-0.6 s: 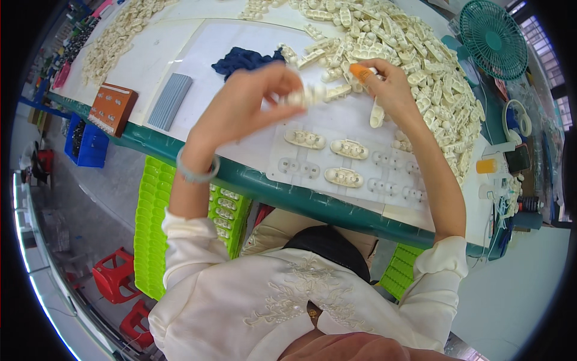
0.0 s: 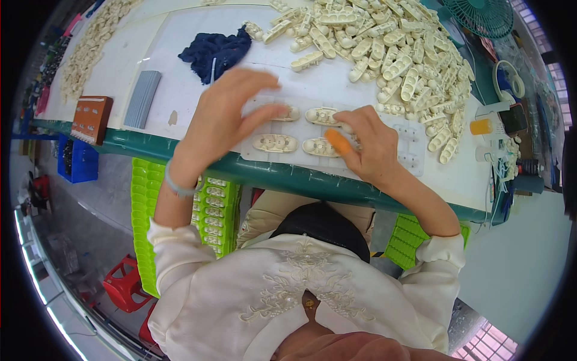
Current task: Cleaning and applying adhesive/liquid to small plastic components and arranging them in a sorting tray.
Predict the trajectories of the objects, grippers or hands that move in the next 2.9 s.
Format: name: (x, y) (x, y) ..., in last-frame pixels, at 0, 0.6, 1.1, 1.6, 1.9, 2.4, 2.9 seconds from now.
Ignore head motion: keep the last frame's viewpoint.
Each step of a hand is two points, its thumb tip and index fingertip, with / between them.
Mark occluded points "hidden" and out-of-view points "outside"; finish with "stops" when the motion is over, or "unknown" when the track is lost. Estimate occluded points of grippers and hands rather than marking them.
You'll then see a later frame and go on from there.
cream plastic pod component: (357, 101) (357, 126) (357, 140) (404, 157) stops
cream plastic pod component: (307, 60) (294, 45) (300, 56) (378, 125) (370, 125) stops
cream plastic pod component: hidden hidden hidden hidden hidden (447, 110) (417, 134)
left hand: (275, 112)/(276, 86) (300, 53)/(304, 40) (305, 59)/(313, 56) (372, 135)/(382, 115) (359, 137)/(367, 118) (380, 106)/(394, 75) (447, 80)/(462, 59)
right hand: (331, 136)/(338, 117) (351, 131)/(358, 110) (347, 144)/(357, 123) (400, 171)/(406, 141) (419, 121)/(423, 98) (440, 118)/(446, 98) (413, 146)/(420, 131)

